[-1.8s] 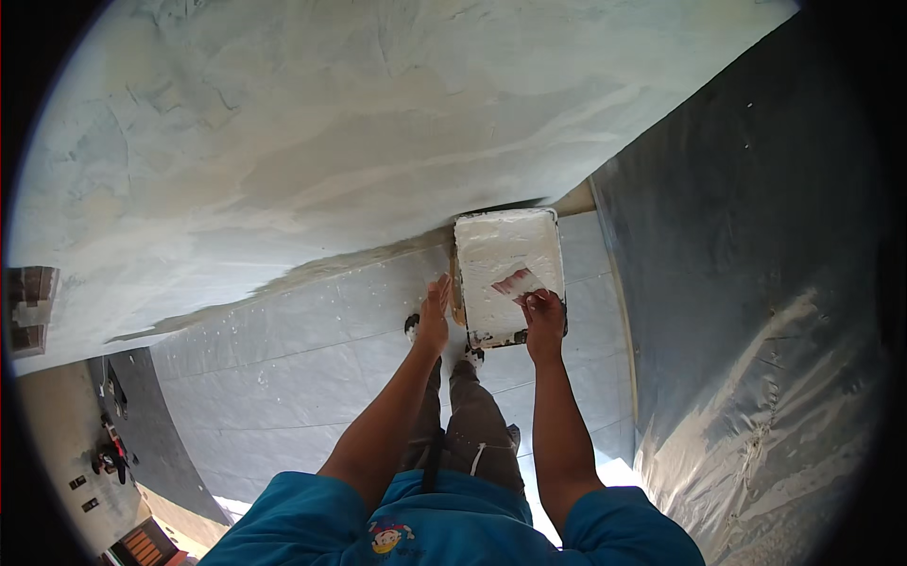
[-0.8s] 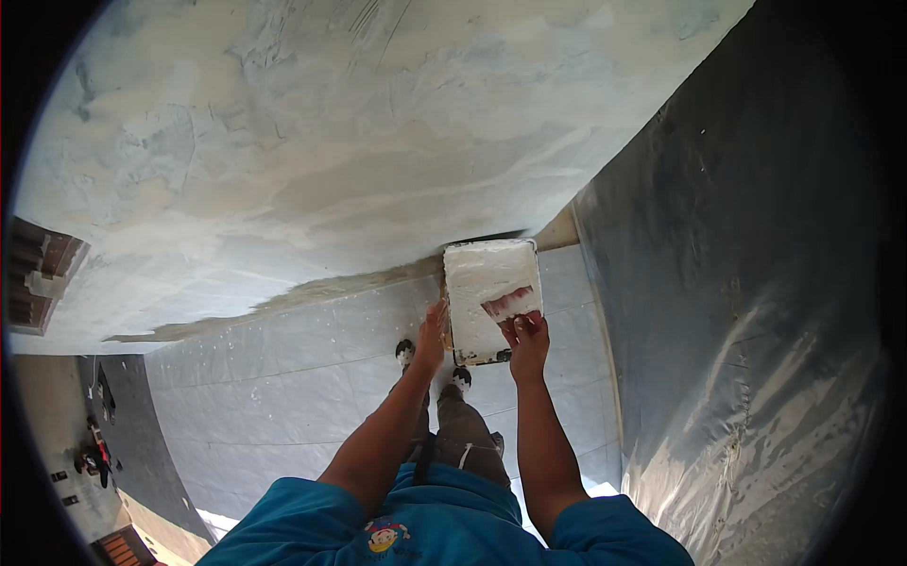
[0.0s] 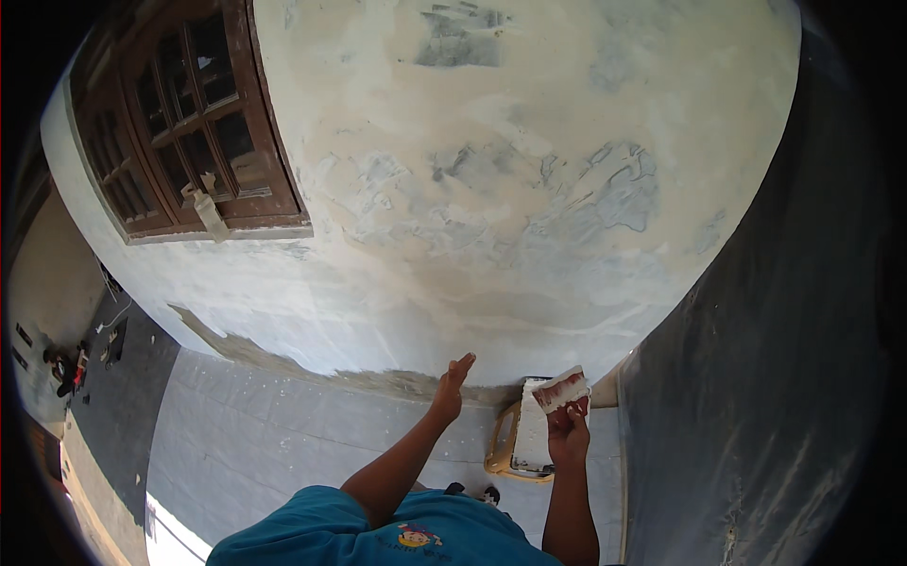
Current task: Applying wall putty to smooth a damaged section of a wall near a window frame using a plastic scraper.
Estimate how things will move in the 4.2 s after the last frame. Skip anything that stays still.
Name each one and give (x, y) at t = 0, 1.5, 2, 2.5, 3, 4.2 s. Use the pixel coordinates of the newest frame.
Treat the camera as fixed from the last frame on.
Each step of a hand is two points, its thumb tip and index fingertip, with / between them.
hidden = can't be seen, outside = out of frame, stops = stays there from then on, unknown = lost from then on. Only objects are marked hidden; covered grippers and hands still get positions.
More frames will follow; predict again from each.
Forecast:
red plastic scraper: (563, 392) (308, 14) (284, 17) (328, 66) (323, 38) (315, 59)
left hand: (450, 362)/(471, 356) (261, 53)/(266, 23) (270, 58)/(269, 23) (268, 63)/(270, 24) unknown
right hand: (570, 410)/(572, 395) (318, 5)/outside (307, 19)/(291, 6) (334, 104)/(324, 73) (335, 68)/(323, 40) (327, 74)/(314, 52)

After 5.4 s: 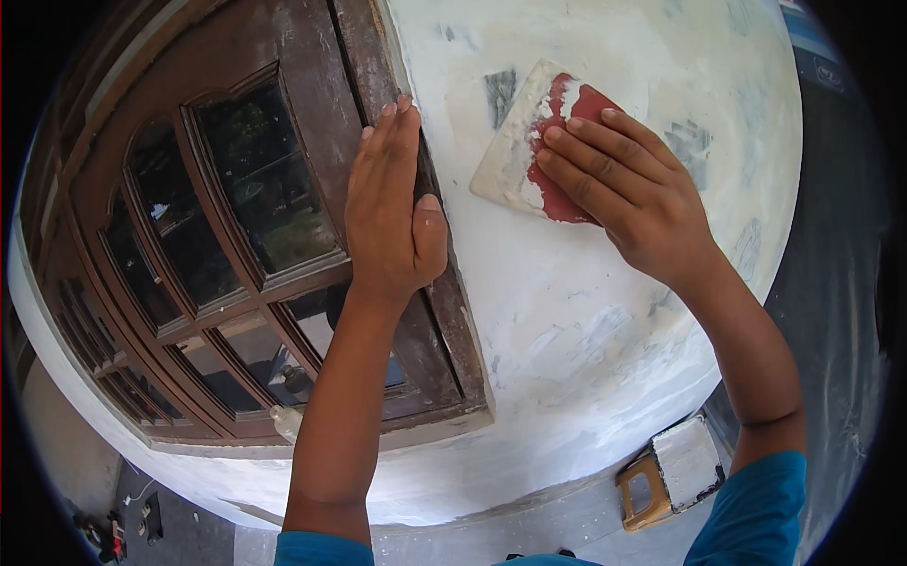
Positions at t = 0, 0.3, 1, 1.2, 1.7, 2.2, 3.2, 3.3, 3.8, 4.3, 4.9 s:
red plastic scraper: (546, 146) (565, 80) (582, 80) (572, 254) (540, 66) (564, 226) (566, 133) (570, 97) (534, 82) (564, 139) (616, 87)
right hand: (576, 189)/(550, 157) (607, 113)/(585, 60) (629, 131)/(609, 80) (584, 305)/(574, 261) (600, 127)/(568, 58) (609, 273)/(604, 227) (619, 110)/(603, 105) (629, 94)/(610, 79) (591, 119)/(557, 67) (606, 192)/(587, 135) (661, 137)/(648, 85)

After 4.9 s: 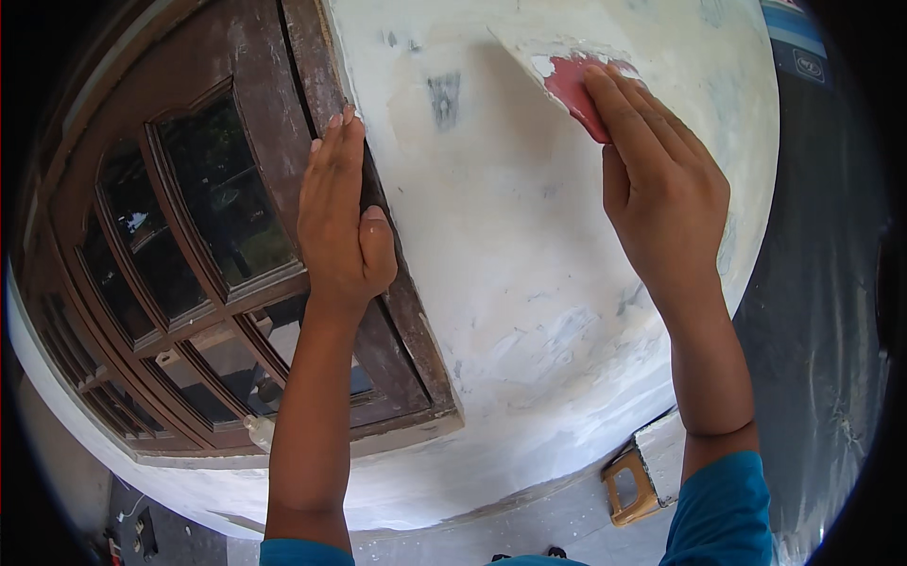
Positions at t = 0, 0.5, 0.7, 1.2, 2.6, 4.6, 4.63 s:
red plastic scraper: (565, 82) (571, 168) (535, 242) (514, 254) (542, 308) (682, 471) (687, 470)
right hand: (615, 130)/(598, 78) (615, 218)/(601, 173) (555, 289)/(540, 255) (530, 306)/(515, 268) (569, 347)/(554, 317) (692, 474)/(689, 466) (696, 475)/(693, 467)

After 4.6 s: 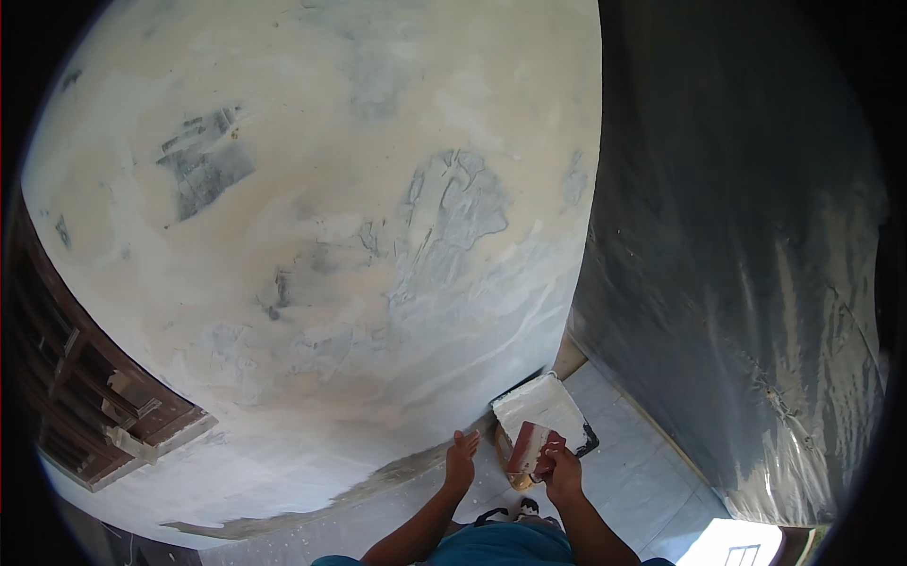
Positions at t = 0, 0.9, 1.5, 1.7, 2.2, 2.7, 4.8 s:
red plastic scraper: (534, 450) (524, 405) (518, 410) (523, 416) (533, 432) (534, 434) (526, 430)
left hand: (453, 433)/(476, 434) (489, 435)/(502, 445) stops
right hand: (546, 457)/(544, 445) (534, 406)/(527, 405) (524, 414)/(518, 414) (529, 419)/(520, 419) (539, 428)/(538, 426) stops

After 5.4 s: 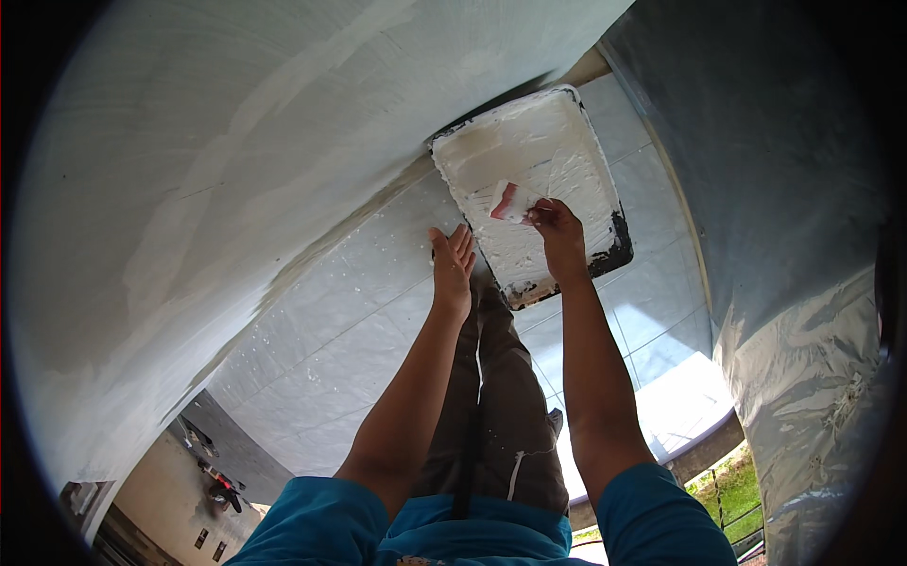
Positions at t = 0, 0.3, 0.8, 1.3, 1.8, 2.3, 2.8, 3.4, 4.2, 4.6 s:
red plastic scraper: (516, 205) (527, 209) (510, 216) (508, 201) (538, 219) (546, 211) (576, 223) (155, 409) hidden hidden
right hand: (528, 216)/(530, 203) (539, 220)/(539, 205) (520, 218)/(523, 205) (515, 202)/(516, 190) (553, 220)/(540, 199) (564, 217)/(558, 200) (606, 243)/(596, 213) (175, 452)/(146, 386) unknown

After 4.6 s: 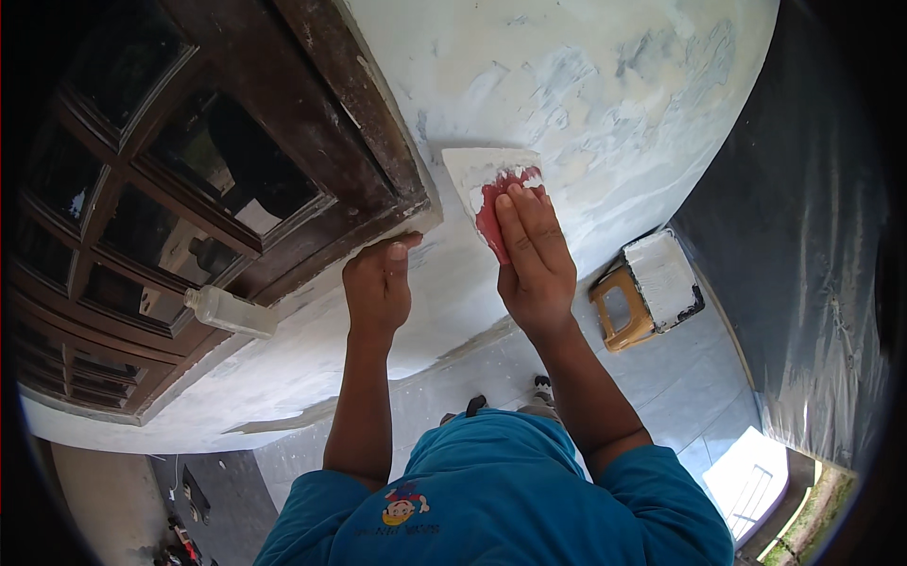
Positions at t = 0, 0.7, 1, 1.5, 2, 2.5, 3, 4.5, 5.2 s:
red plastic scraper: (495, 195) (472, 223) (482, 189) (472, 210) (524, 215) (495, 171) (483, 146) (546, 175) (489, 226)
left hand: (398, 240)/(413, 238) (377, 259)/(407, 251) (384, 259)/(413, 249) (382, 260)/(413, 251) (378, 262)/(410, 253) (381, 259)/(412, 248) (370, 259)/(402, 247) (438, 250)/(438, 225) (419, 277)/(409, 238)
right hand: (511, 233)/(502, 194) (478, 253)/(470, 224) (473, 228)/(468, 194) (470, 244)/(462, 211) (537, 248)/(543, 224) (485, 216)/(479, 187) (494, 203)/(478, 173) (551, 219)/(539, 193) (490, 259)/(475, 238)

